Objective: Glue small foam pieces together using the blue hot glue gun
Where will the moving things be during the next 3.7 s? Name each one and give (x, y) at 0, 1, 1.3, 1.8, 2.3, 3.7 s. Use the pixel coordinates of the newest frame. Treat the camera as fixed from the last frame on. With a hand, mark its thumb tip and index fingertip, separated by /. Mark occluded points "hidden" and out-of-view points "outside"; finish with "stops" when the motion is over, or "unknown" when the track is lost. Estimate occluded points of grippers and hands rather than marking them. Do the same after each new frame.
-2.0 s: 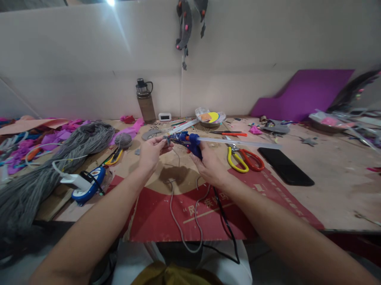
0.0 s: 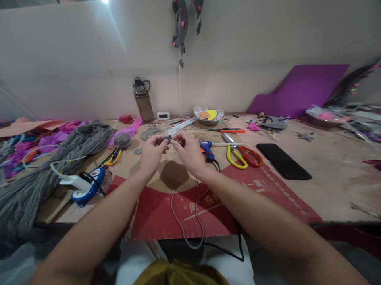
small gray foam star with yarn string: (169, 139) (173, 144) (174, 143) (173, 143) (170, 142) (174, 156)
left hand: (169, 139)/(167, 139) (175, 143)/(174, 143) (175, 144)/(175, 142) (173, 142)/(173, 145) (170, 140)/(169, 143) (174, 153)/(171, 156)
right hand: (173, 141)/(174, 142) (176, 138)/(178, 144) (177, 135)/(179, 143) (174, 137)/(176, 145) (173, 142)/(174, 147) (177, 155)/(177, 157)

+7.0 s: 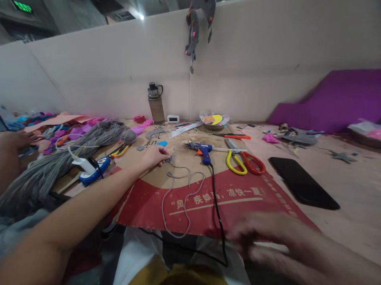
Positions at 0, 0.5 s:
right hand: (253, 256)/(235, 245) (167, 166)/(164, 156)

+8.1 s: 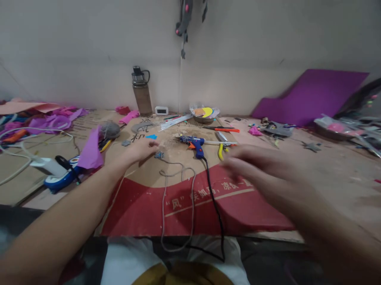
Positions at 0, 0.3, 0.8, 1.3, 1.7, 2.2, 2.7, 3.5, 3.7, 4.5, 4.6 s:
blue hot glue gun: (196, 143) (196, 143) (196, 143) (194, 140) (196, 140) (196, 140) (196, 140) (196, 140) (196, 140) (199, 125) (201, 123)
small gray foam star with yarn string: (159, 155) (161, 156) (167, 133) (166, 140) (171, 138) (174, 142) (174, 143) (177, 145) (175, 143) (165, 135) (165, 135)
left hand: (158, 150)/(159, 151) (158, 154)/(159, 154) (167, 135)/(166, 133) (166, 138)/(164, 140) (171, 139)/(168, 139) (175, 142)/(172, 142) (175, 144)/(171, 142) (177, 145)/(176, 145) (174, 141)/(173, 141) (165, 135)/(164, 136) (165, 135)/(164, 136)
right hand: (204, 156)/(207, 166) (166, 159)/(168, 152) (189, 141)/(191, 140) (199, 146)/(197, 139) (172, 145)/(178, 133) (180, 144)/(181, 146) (183, 141)/(184, 147) (181, 144)/(183, 150) (177, 148)/(180, 157) (199, 140)/(200, 134) (197, 137)/(199, 134)

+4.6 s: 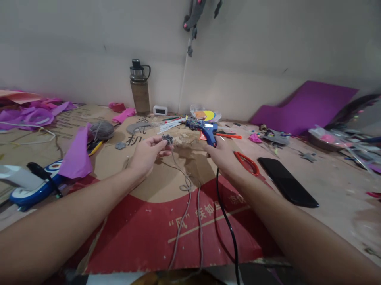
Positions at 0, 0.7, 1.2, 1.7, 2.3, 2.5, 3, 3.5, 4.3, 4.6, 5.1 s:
blue hot glue gun: (206, 128) (203, 138) (201, 140) (200, 141) (200, 141) (200, 141) (201, 140) (197, 142) hidden hidden (202, 144)
small gray foam star with yarn string: (168, 140) (169, 141) (169, 140) (169, 141) (169, 141) (169, 141) (168, 139) (169, 141) (172, 144) (174, 145) (175, 148)
left hand: (168, 141)/(168, 141) (171, 141)/(168, 144) (171, 141)/(169, 143) (172, 141)/(168, 144) (171, 142)/(168, 144) (171, 141)/(168, 144) (170, 140)/(166, 143) (170, 143)/(165, 145) (174, 145)/(171, 143) (177, 147)/(173, 145) (177, 148)/(173, 148)
right hand: (203, 144)/(205, 141) (199, 153)/(201, 139) (198, 155)/(198, 141) (197, 155)/(197, 142) (197, 157)/(197, 145) (197, 157)/(197, 146) (198, 156)/(199, 145) (199, 142)/(204, 144) (178, 144)/(179, 145) (179, 144)/(179, 147) (179, 144)/(180, 149)

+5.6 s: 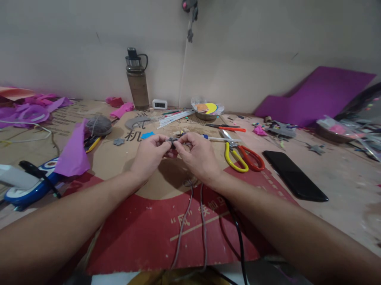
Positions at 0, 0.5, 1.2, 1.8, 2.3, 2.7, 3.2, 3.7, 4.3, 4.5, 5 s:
blue hot glue gun: (204, 137) (204, 137) (204, 137) (204, 137) (204, 137) (197, 140) (200, 139) (219, 144) stops
small gray foam star with yarn string: (173, 142) (175, 142) (175, 147) (173, 139) (163, 133) (166, 135) (168, 138) (170, 136) (172, 138) (176, 139) (175, 141)
left hand: (175, 142)/(173, 143) (178, 142)/(177, 143) (177, 146)/(174, 149) (171, 139)/(170, 140) (161, 133)/(161, 134) (164, 135)/(164, 137) (167, 137)/(167, 140) (168, 137)/(169, 139) (170, 138)/(171, 140) (173, 140)/(174, 142) (175, 141)/(172, 142)
right hand: (177, 142)/(179, 146) (177, 140)/(179, 138) (177, 144)/(179, 147) (177, 142)/(178, 150) (164, 161)/(169, 163) (196, 147)/(204, 143) (200, 144)/(203, 149) (278, 180)/(287, 182) (285, 186)/(294, 197) (290, 196)/(304, 208) (286, 171)/(299, 164)

